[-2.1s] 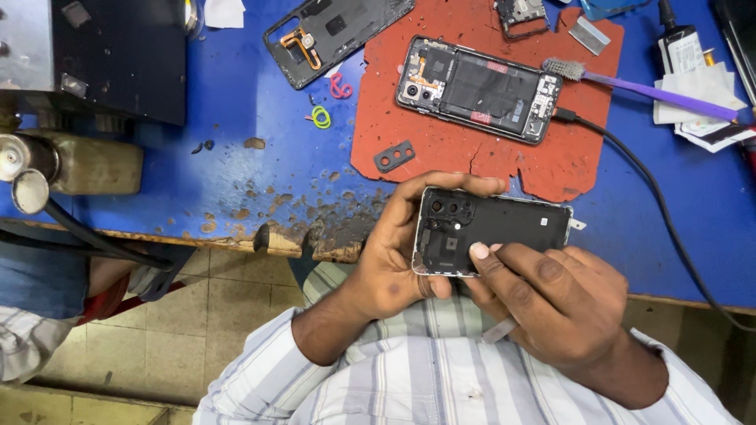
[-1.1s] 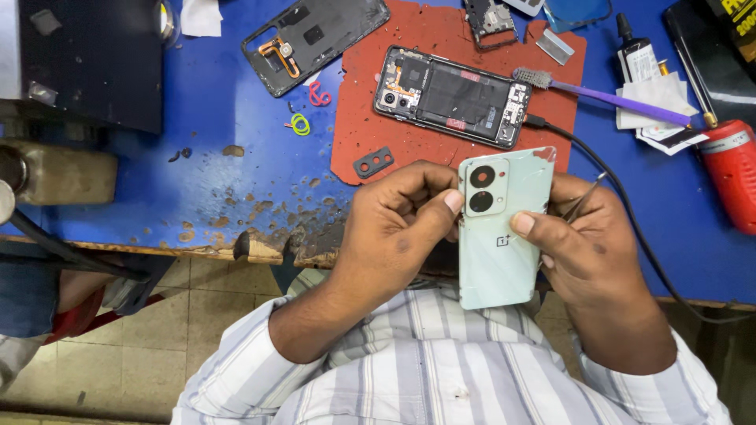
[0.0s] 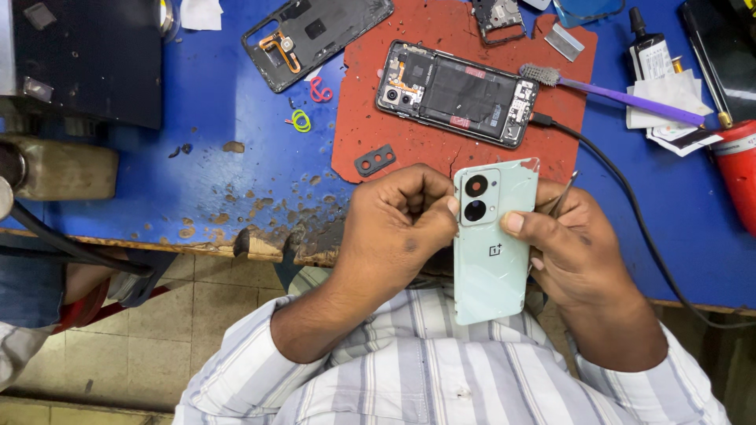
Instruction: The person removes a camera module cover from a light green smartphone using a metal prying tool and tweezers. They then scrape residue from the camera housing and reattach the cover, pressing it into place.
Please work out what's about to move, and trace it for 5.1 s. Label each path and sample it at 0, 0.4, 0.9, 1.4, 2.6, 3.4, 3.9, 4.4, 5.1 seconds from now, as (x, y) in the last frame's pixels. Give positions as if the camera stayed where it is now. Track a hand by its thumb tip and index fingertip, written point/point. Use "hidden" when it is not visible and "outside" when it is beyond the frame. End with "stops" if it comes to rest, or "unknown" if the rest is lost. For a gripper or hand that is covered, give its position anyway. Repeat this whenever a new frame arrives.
light green phone back cover: (494, 241) (488, 236) (484, 235) (507, 234) (493, 236) (495, 235) (485, 239) (484, 251) (473, 262)
metal tweezers: (556, 203) (555, 208) (554, 212) (500, 336) (478, 326) (590, 246) (588, 220) (577, 222) (560, 220)
left hand: (456, 201)/(458, 207) (443, 202)/(452, 199) (441, 202)/(448, 202) (463, 244)/(475, 176) (437, 248)/(456, 180) (467, 228)/(458, 165) (467, 224)/(462, 166) (462, 222)/(461, 179) (473, 254)/(466, 173)
right hand: (511, 219)/(492, 204) (504, 220)/(485, 200) (498, 222)/(484, 197) (479, 266)/(487, 229) (448, 276)/(465, 231) (506, 238)/(514, 217) (515, 222)/(504, 214) (508, 218)/(498, 201) (521, 208)/(507, 197)

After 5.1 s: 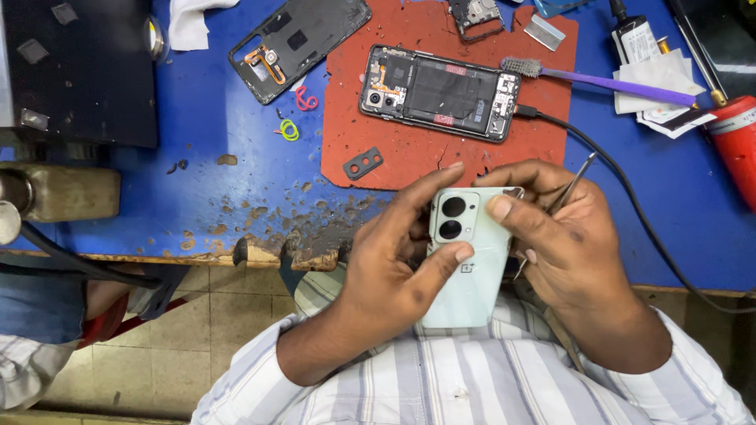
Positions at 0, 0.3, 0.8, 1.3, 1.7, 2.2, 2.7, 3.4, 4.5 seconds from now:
light green phone back cover: (468, 257) (400, 220) (489, 197) (482, 185) (476, 184) (470, 182) stops
metal tweezers: (553, 210) (661, 204) (688, 175) (679, 207) (662, 205) (648, 203) (642, 208) (633, 205) (620, 222)
left hand: (466, 249)/(453, 169) (399, 213)/(385, 139) (488, 192)/(517, 153) (506, 230)/(501, 157) (498, 223)/(497, 155) (505, 196)/(515, 166) (503, 213)/(502, 164) (511, 221)/(501, 165) (511, 224)/(501, 166)
right hand: (513, 200)/(499, 191) (719, 165)/(660, 176) (741, 181)/(688, 186) (640, 199)/(660, 197) (622, 193)/(653, 193) (632, 198)/(637, 198) (598, 196)/(632, 194) (587, 193)/(590, 182) (577, 207)/(571, 197)

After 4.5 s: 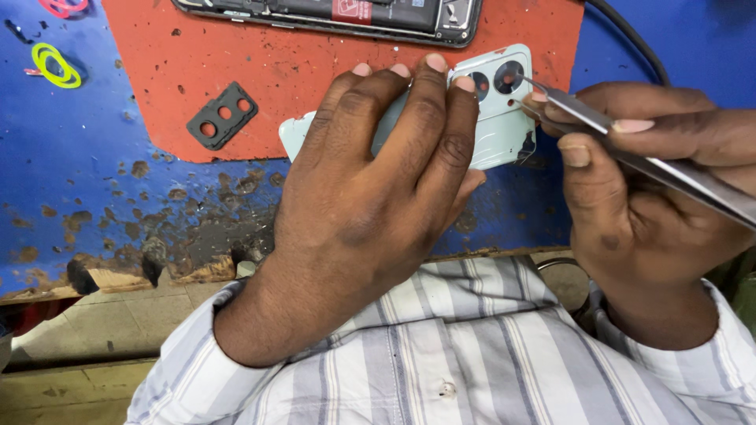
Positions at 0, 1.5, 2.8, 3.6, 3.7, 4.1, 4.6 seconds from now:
metal tweezers: (650, 158) (649, 169) (641, 176) (640, 175) (644, 176) (649, 172) (649, 180)
left hand: (483, 175)/(465, 82) (479, 175)/(462, 81) (482, 171)/(464, 80) (484, 171)/(461, 80) (480, 174)/(461, 83) (480, 171)/(461, 79) (459, 150)/(461, 77)
right hand: (583, 135)/(575, 117) (582, 133)/(585, 126) (575, 138)/(601, 131) (577, 146)/(605, 145) (575, 151)/(602, 139) (580, 141)/(597, 132) (585, 141)/(605, 136)

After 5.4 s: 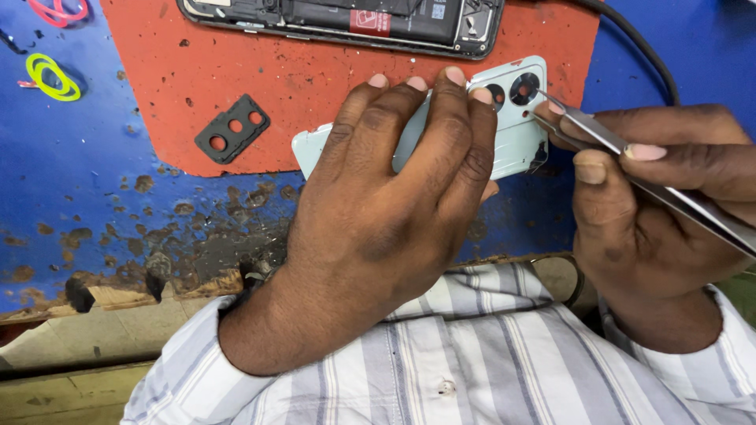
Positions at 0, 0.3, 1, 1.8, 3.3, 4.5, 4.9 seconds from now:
metal tweezers: (656, 183) (657, 183) (657, 187) (655, 195) (671, 165) (665, 178) (682, 186)
left hand: (486, 164)/(477, 92) (479, 164)/(477, 90) (480, 165)/(478, 91) (493, 180)/(476, 92) (496, 186)/(484, 91) (495, 186)/(482, 92) (483, 186)/(479, 92)
right hand: (591, 151)/(617, 141) (592, 148)/(630, 146) (591, 151)/(624, 144) (577, 158)/(606, 155) (581, 131)/(603, 119) (569, 134)/(623, 136) (564, 135)/(636, 144)

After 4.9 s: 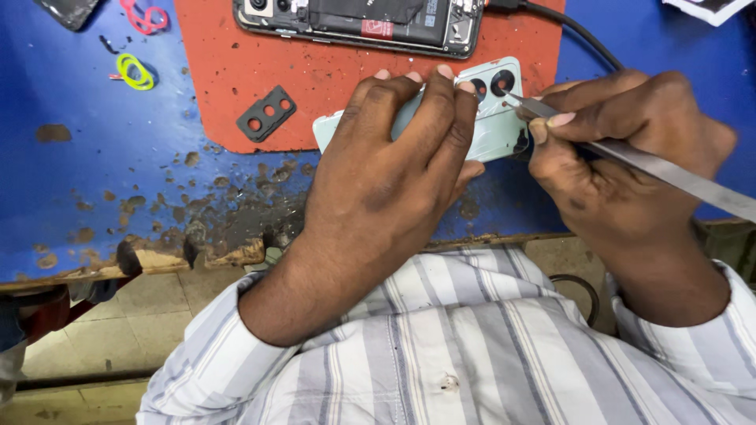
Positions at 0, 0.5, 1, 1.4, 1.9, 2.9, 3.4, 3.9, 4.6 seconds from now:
light green phone back cover: (421, 118) (422, 117) (428, 126) (396, 156) (407, 170) (379, 183) (382, 185) (392, 196) (388, 201)
metal tweezers: (638, 159) (666, 104) (744, 75) (689, 65) (682, 60) stops
thin metal prying blade: hidden (532, 161) (532, 161) (532, 161) (487, 141) (475, 158) hidden hidden hidden
left hand: (473, 170)/(464, 85) (471, 172)/(466, 84) (475, 166)/(478, 60) (421, 150)/(386, 80) (417, 150)/(384, 73) (385, 159)/(362, 94) (380, 156)/(366, 100) (400, 161)/(396, 131) (396, 165)/(393, 140)
right hand: (540, 124)/(600, 129) (573, 101)/(628, 91) (680, 104)/(721, 71) (663, 109)/(704, 88) (508, 167)/(518, 147) (507, 177)/(514, 145) (514, 164)/(524, 129) (451, 129)/(446, 109) (443, 134)/(441, 108)

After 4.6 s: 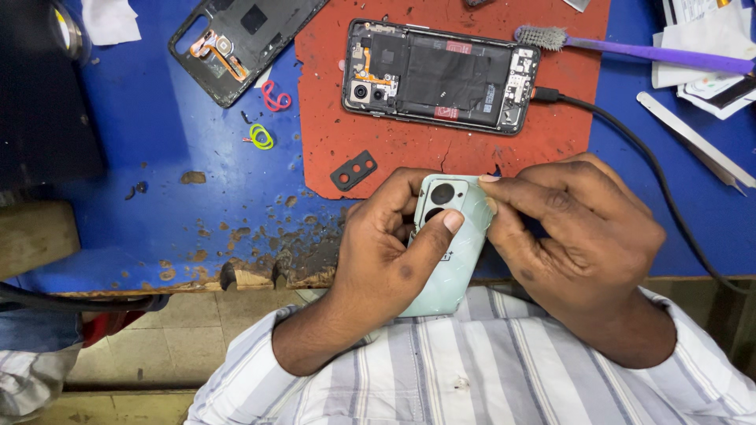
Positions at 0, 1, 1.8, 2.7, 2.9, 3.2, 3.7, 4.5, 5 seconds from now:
light green phone back cover: (445, 246) (450, 254) (446, 254) (442, 262) (447, 267) (447, 267) (440, 271) (446, 263) (445, 263)
thin metal prying blade: hidden (538, 212) hidden hidden (484, 212) stops
left hand: (453, 217)/(451, 196) (457, 226)/(453, 207) (454, 228)/(451, 205) (456, 232)/(450, 209) (460, 240)/(453, 219) (460, 242)/(455, 217) (461, 246)/(453, 221) (461, 234)/(453, 205) (458, 233)/(453, 206)
right hand: (495, 195)/(497, 178) (509, 203)/(497, 180) (487, 205)/(497, 188) (489, 216)/(486, 196) (509, 222)/(490, 201) (512, 220)/(491, 206) (512, 230)/(486, 220) (546, 211)/(512, 209) (529, 210)/(506, 216)

